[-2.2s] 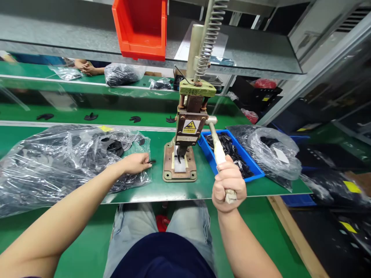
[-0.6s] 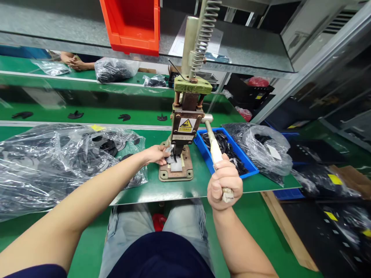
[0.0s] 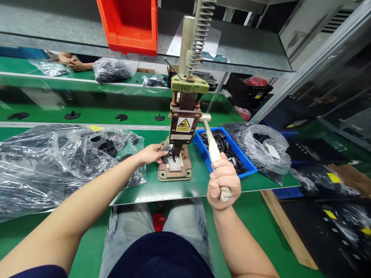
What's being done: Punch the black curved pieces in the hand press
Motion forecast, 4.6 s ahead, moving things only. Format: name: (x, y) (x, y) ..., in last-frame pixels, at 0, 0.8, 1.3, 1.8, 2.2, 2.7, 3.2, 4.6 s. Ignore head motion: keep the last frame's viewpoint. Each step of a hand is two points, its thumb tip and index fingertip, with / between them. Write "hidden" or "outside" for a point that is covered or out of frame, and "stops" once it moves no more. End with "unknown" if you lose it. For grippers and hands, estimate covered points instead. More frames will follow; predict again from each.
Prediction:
tape-wrapped press lever: (215, 153) (215, 152) (250, 106) (251, 110) stops
black curved piece: (166, 153) (167, 153) (165, 157) (160, 180) (162, 183) (159, 181) (164, 185) hidden
black curved piece: (173, 154) (173, 154) (172, 155) (166, 179) (169, 183) (165, 184) (169, 186) hidden
left hand: (172, 154)/(164, 154) (172, 154)/(164, 153) (172, 153)/(163, 156) (162, 174)/(156, 176) (165, 179)/(161, 181) (160, 174)/(154, 173) (166, 178)/(153, 187) (157, 182)/(154, 186)
right hand: (211, 181)/(214, 185) (211, 182)/(216, 186) (245, 126)/(264, 91) (165, 179)/(166, 177) (166, 183)/(168, 181) (169, 183)/(168, 181) (169, 186)/(166, 183) (204, 126)/(204, 124)

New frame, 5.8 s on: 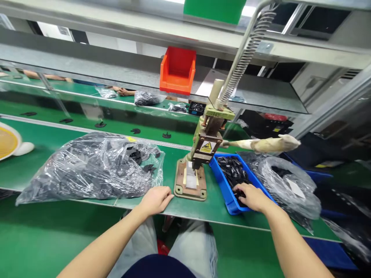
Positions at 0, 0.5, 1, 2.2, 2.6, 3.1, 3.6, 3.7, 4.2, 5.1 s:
tape-wrapped press lever: (264, 144) (264, 144) (264, 144) (264, 144) (261, 147) (231, 174) stops
small black band: hidden hidden (189, 196) (183, 216) (187, 174) (190, 174) hidden hidden hidden hidden
black curved piece: hidden hidden hidden hidden hidden hidden (158, 154) (159, 154) (164, 164) (171, 168)
left hand: (172, 195)/(167, 199) (173, 194)/(168, 194) (174, 201)/(176, 193) (184, 218)/(180, 214) (184, 174)/(183, 174) (188, 175)/(188, 176) (160, 156)/(152, 153) (161, 156)/(154, 152) (160, 166)/(159, 165) (171, 171)/(166, 172)

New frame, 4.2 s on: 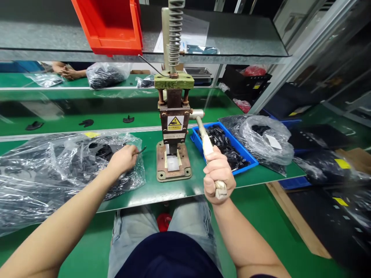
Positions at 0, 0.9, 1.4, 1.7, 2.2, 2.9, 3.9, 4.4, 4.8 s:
black curved piece: (140, 151) (147, 155) (165, 153) (166, 154) (170, 153) stops
black curved piece: hidden hidden hidden hidden hidden (125, 160) (140, 158) (148, 154) (162, 154)
left hand: (138, 155)/(137, 153) (151, 157)/(146, 159) (171, 152)/(162, 155) (172, 153)/(165, 154) (167, 158)/(166, 157) (132, 165)/(123, 155) (139, 160)/(141, 153) (153, 156)/(147, 160) (166, 154)/(161, 156)

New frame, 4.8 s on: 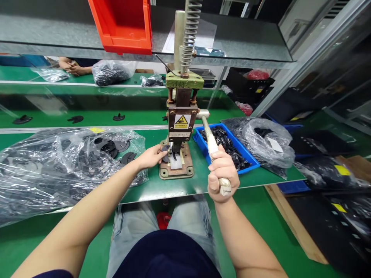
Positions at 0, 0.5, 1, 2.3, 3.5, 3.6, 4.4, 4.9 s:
tape-wrapped press lever: (213, 148) (213, 147) (218, 145) (247, 105) stops
black curved piece: (174, 153) (174, 153) (174, 153) (175, 178) hidden hidden hidden (208, 122)
black curved piece: (165, 152) (167, 153) (168, 153) (169, 179) hidden hidden hidden hidden
small black band: hidden hidden hidden hidden hidden hidden (227, 152) (223, 162)
left hand: (169, 152)/(164, 154) (171, 153)/(166, 153) (173, 153)/(167, 154) (172, 171)/(159, 180) (170, 188)/(166, 193) (169, 188)/(166, 192) (170, 189)/(166, 192) (171, 189)/(169, 192)
right hand: (211, 175)/(211, 176) (211, 175)/(211, 176) (216, 169)/(220, 165) (174, 182)/(173, 181) unknown

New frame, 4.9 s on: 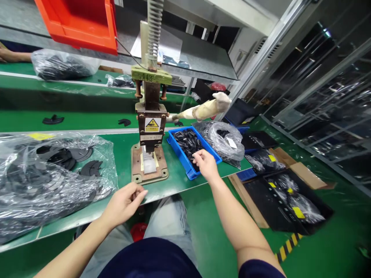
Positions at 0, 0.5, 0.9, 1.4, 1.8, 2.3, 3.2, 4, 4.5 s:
tape-wrapped press lever: (201, 111) (201, 111) (201, 111) (202, 110) (193, 131) (180, 146) stops
small black band: (193, 159) (152, 192) (154, 197) (145, 157) (149, 155) hidden hidden hidden hidden
left hand: (145, 192)/(143, 196) (150, 197)/(152, 191) (154, 197)/(150, 201) (141, 158)/(139, 158) (144, 157)/(147, 158) (115, 155)/(116, 152) (102, 161)/(93, 163) (93, 173)/(102, 161) (92, 173)/(100, 164)
right hand: (194, 153)/(193, 158) (156, 182)/(154, 188) (152, 191)/(154, 195) (207, 127)/(213, 105) (191, 136)/(194, 140) (180, 171)/(182, 173) stops

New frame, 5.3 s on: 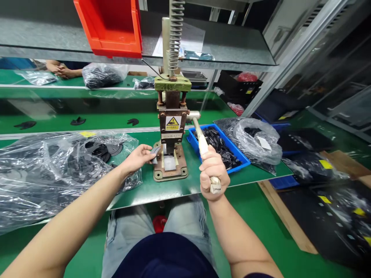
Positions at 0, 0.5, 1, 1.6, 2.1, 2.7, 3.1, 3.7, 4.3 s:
tape-wrapped press lever: (203, 146) (204, 146) (204, 146) (204, 147) (204, 147) (203, 147) (202, 147) (202, 145) (225, 106)
black curved piece: (155, 153) (163, 153) (165, 153) stops
black curved piece: hidden hidden hidden (128, 160) (131, 157) (151, 154) (160, 154) (161, 153) (160, 157)
left hand: (158, 154)/(153, 152) (169, 152)/(163, 153) unknown
right hand: (202, 173)/(203, 176) (201, 174)/(202, 177) (203, 174)/(203, 176) (201, 173)/(203, 175) (202, 172)/(203, 175) (202, 173)/(203, 175) (202, 173)/(203, 174) (202, 172)/(203, 174) (222, 125)/(235, 93)

